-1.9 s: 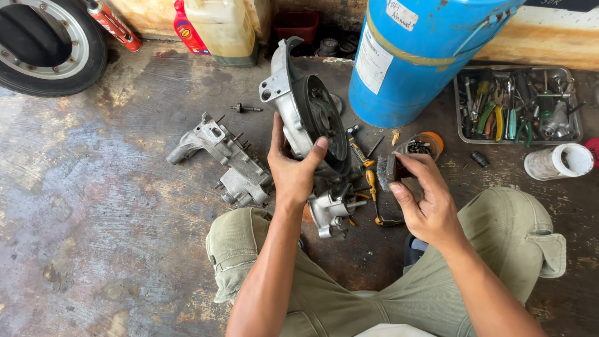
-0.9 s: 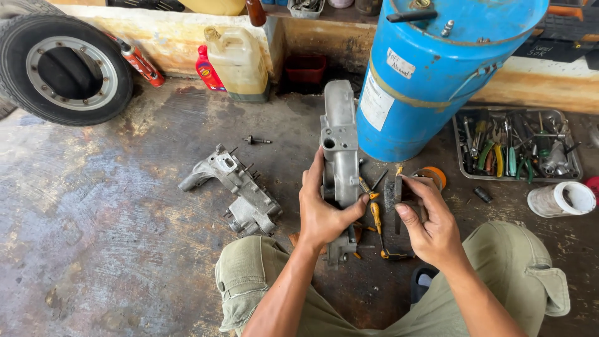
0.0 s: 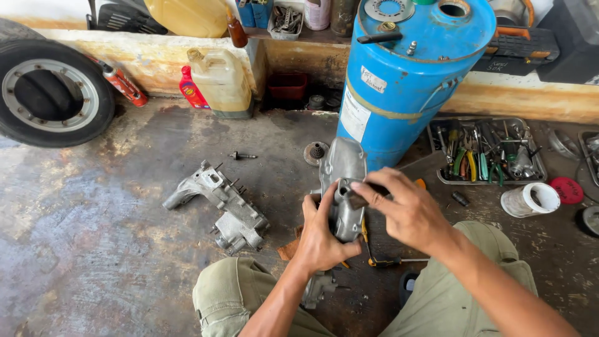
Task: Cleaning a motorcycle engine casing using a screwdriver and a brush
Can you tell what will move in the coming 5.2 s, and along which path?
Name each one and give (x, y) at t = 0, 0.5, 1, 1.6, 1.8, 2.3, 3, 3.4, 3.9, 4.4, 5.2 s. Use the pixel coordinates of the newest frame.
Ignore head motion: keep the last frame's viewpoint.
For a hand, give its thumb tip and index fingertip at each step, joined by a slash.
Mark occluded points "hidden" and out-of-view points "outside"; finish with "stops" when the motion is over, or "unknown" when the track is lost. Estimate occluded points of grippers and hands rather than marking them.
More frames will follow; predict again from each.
gray metal engine casing half with round housing: (341, 192) (339, 192) (342, 188) (344, 189) (340, 191) (350, 195) (315, 186) (315, 186) (333, 187) (333, 198) (317, 181)
wire brush with long dark handle: (361, 198) (382, 190) (405, 182) (410, 254) (410, 254) (427, 210) (351, 222) (340, 257) (353, 272) stops
left hand: (361, 247)/(337, 184) (360, 253)/(340, 186) (359, 250)/(340, 188) (360, 254)/(348, 193) (355, 251)/(347, 192) (354, 252)/(344, 193) (340, 221)/(303, 172) (329, 232)/(305, 177) (341, 245)/(327, 186) (349, 249)/(336, 192) (361, 220)/(330, 185)
right hand: (374, 198)/(353, 191) (371, 186)/(366, 171) (407, 185)/(410, 153) (379, 209)/(352, 203) (382, 209)/(355, 204) (421, 178)/(411, 169) (354, 197)/(369, 169) (343, 212)/(343, 202) (344, 192)/(335, 179) (348, 195)/(347, 192) (335, 196)/(343, 195)

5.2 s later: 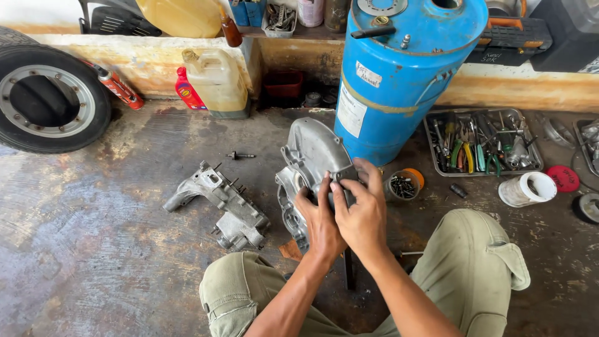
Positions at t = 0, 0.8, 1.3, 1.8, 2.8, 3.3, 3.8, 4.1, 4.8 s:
gray metal engine casing half with round housing: (314, 171) (328, 165) (345, 178) (348, 207) (356, 186) (361, 179) (354, 176) (345, 189) (346, 216)
left hand: (359, 209)/(326, 175) (358, 216)/(329, 173) (356, 238)/(339, 180) (346, 260)/(353, 199) (348, 250)/(348, 188) (352, 248)/(349, 189) (364, 242)/(347, 194) (354, 247)/(325, 179) (334, 189)/(316, 175)
right hand: (331, 185)/(339, 184) (335, 204)/(354, 190) (350, 213)/(345, 185) (374, 230)/(359, 209) (385, 186)/(383, 177) (390, 169)/(376, 181) (374, 190)/(360, 186) (362, 199)/(353, 204) (374, 201)/(363, 204)

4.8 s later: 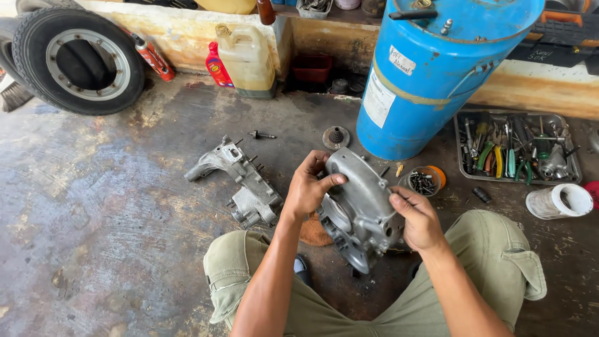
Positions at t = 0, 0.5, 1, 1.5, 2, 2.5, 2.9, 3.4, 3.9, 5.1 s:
gray metal engine casing half with round housing: (360, 208) (366, 209) (370, 193) (379, 176) (371, 175) (372, 176) (377, 177) (376, 177) (385, 185) (387, 196)
left hand: (350, 179)/(334, 163) (340, 167)/(338, 165) (278, 151)/(307, 158) (341, 173)/(324, 158) (347, 182)/(322, 157) (342, 174)/(329, 163) (351, 184)/(331, 167) (338, 169)/(325, 168) (333, 163)/(324, 168) (333, 169)/(318, 168)
right hand: (391, 196)/(379, 198) (405, 188)/(399, 187) (430, 164)/(421, 175) (439, 150)/(425, 154) (424, 136)/(411, 145) (424, 142)/(409, 148) (430, 148)/(414, 152) (438, 171)/(427, 188) (451, 175)/(444, 186) (477, 190)/(464, 182)

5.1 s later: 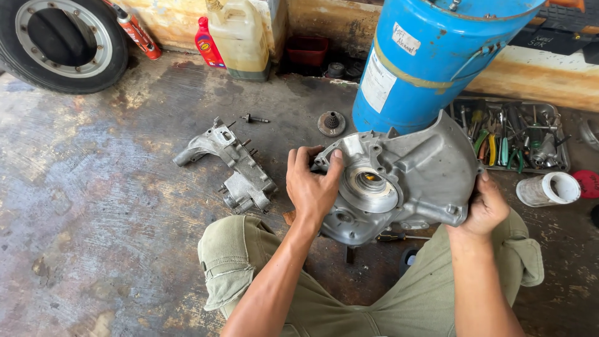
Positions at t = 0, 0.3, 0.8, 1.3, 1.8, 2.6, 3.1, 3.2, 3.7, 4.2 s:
left hand: (339, 153)/(321, 153) (329, 149)/(314, 155) (333, 159)/(315, 147) (343, 165)/(318, 147) (345, 169)/(318, 145) (346, 168)/(321, 144) (340, 157)/(326, 144) (339, 154)/(324, 143) (346, 162)/(330, 143) (346, 159)/(327, 143)
right hand: (485, 176)/(472, 168) (476, 184)/(463, 174) (484, 188)/(469, 179) (486, 185)/(472, 175) (486, 182)/(473, 169) (485, 181)/(474, 164) (482, 191)/(467, 198) (479, 196)/(464, 203) (484, 189)/(472, 195) (479, 186)/(469, 194)

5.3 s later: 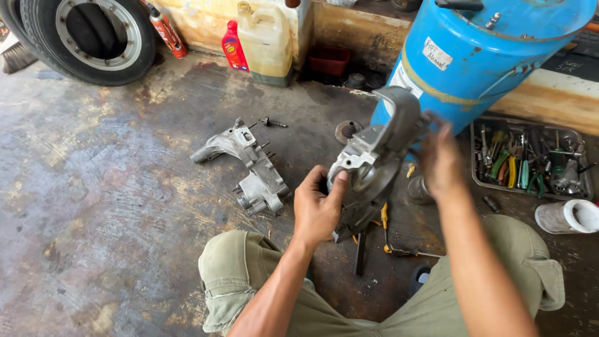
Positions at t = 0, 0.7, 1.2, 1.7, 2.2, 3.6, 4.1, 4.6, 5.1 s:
gray metal engine casing half with round housing: (374, 161) (395, 173) (396, 175) (395, 173) (395, 173) (389, 175) (389, 176) (387, 176) (413, 182)
left hand: (344, 177)/(340, 186) (393, 225)/(389, 194) (398, 229)/(392, 195) (396, 228)/(394, 194) (398, 229)/(395, 194) (400, 231)/(396, 193) (398, 235)/(390, 191) (395, 235)/(389, 191) (343, 147)/(330, 149)
right hand: (449, 125)/(424, 110) (388, 159)/(376, 158) (388, 163)/(375, 157) (386, 168)/(373, 159) (384, 171)/(371, 159) (399, 184)/(389, 174) (409, 186)/(398, 177) (414, 186)/(401, 179) (420, 148)/(404, 146)

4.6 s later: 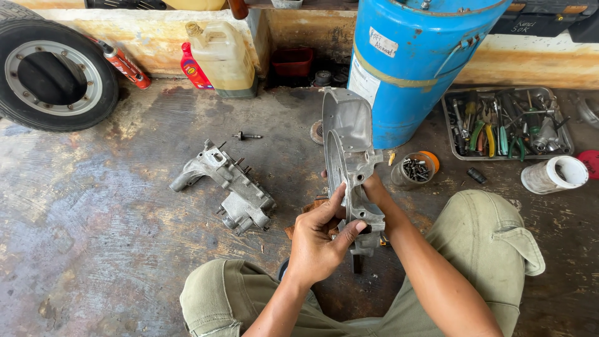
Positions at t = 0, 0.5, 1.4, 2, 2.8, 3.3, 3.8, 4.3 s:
gray metal engine casing half with round housing: (353, 168) (378, 170) (332, 163) (339, 164) (350, 149) (287, 140) (281, 139) (290, 131)
wire brush with long dark handle: (357, 264) (357, 264) (357, 264) (357, 264) (357, 264) (357, 264) (349, 236) (385, 163)
left hand: (360, 228)/(348, 186) (300, 150)/(293, 153) (271, 144)/(288, 156) (275, 145)/(291, 153) (295, 170)/(311, 161) (255, 154)/(271, 157) (253, 160)/(269, 154) (255, 158)/(285, 150)
right hand: (385, 172)/(374, 167) (377, 136)/(364, 136) (383, 159)/(380, 139) (390, 149)/(388, 134) (409, 144)/(402, 127) (361, 165)/(360, 170) (343, 241)/(355, 233) (384, 174)/(389, 172)

